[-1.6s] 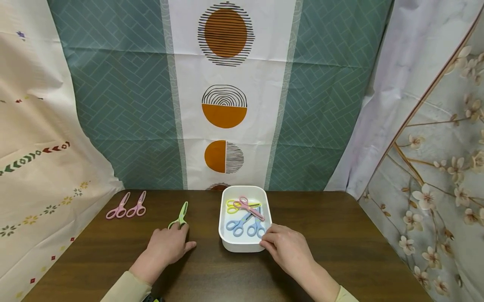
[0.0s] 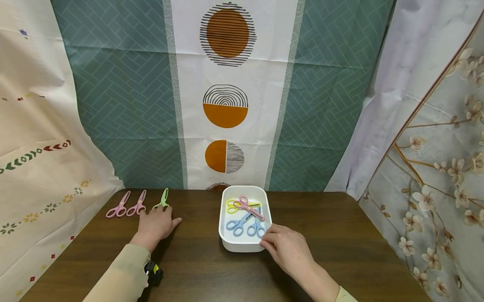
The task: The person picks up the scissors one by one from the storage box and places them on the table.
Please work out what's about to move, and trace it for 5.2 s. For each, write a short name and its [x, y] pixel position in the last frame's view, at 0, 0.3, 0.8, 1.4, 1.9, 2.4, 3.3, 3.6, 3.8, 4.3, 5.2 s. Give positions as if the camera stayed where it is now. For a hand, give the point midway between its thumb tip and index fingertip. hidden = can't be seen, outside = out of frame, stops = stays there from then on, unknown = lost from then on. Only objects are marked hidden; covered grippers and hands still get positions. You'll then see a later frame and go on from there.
left hand: [172, 215] [170, 215] [168, 216] [167, 218] [167, 218] [178, 208] [221, 216] [233, 221] [238, 223] [242, 226] [241, 231]

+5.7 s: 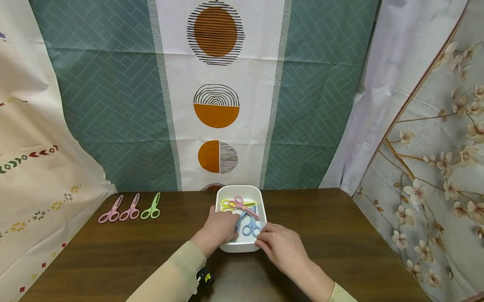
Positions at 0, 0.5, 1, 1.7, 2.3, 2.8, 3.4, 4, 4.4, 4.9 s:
light blue scissors: [240, 220] [240, 220] [241, 219] [237, 218] [225, 221] [214, 217] [202, 214] [193, 220] [191, 222] [190, 224]
left hand: [236, 229] [236, 229] [236, 227] [234, 227] [225, 226] [214, 220] [200, 220] [192, 224] [189, 229] [188, 236]

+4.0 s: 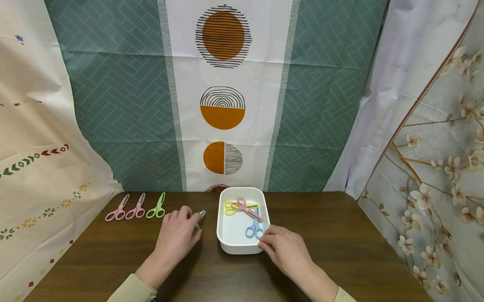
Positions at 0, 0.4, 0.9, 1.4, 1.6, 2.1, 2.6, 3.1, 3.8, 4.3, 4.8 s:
light blue scissors: [198, 220] [196, 222] [195, 224] [194, 225] [193, 225] [194, 226] [193, 224] [189, 218] [185, 209] [179, 207] [175, 206]
left hand: [197, 224] [194, 229] [192, 236] [195, 240] [196, 244] [196, 246] [195, 244] [194, 238] [193, 225] [188, 221] [185, 219]

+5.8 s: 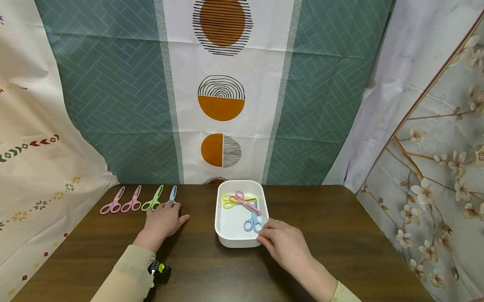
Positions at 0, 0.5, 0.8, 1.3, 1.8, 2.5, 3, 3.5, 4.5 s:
left hand: [180, 212] [180, 213] [181, 206] [193, 205] [214, 210] [243, 221] [253, 224] [256, 229] [248, 229]

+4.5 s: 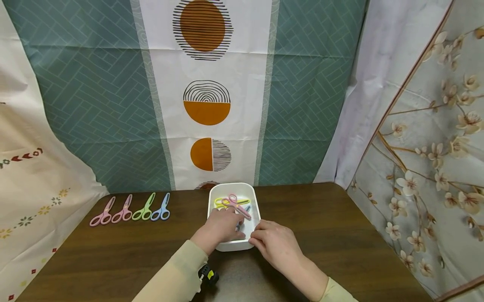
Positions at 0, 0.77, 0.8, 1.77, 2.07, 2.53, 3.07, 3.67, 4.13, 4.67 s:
light blue scissors: [242, 219] [241, 219] [241, 219] [233, 223] [228, 219] [219, 220] [206, 221] [194, 222] [191, 224] [192, 229]
left hand: [240, 232] [234, 231] [234, 231] [231, 231] [228, 230] [219, 230] [206, 234] [193, 235] [191, 236] [191, 242]

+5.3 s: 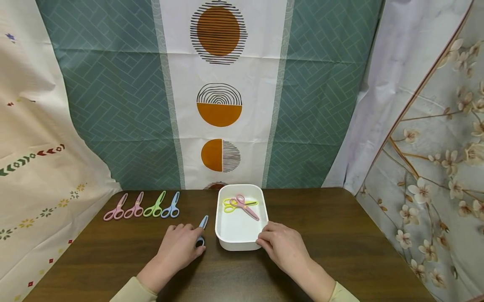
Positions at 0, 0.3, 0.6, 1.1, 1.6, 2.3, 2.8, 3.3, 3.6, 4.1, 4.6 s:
light blue scissors: [201, 229] [200, 228] [200, 228] [200, 231] [200, 231] [201, 232] [203, 231] [204, 231] [203, 229] [200, 222] [199, 213]
left hand: [200, 244] [201, 243] [201, 244] [204, 248] [208, 256] [204, 257] [206, 257] [207, 256] [207, 254] [205, 243] [203, 232]

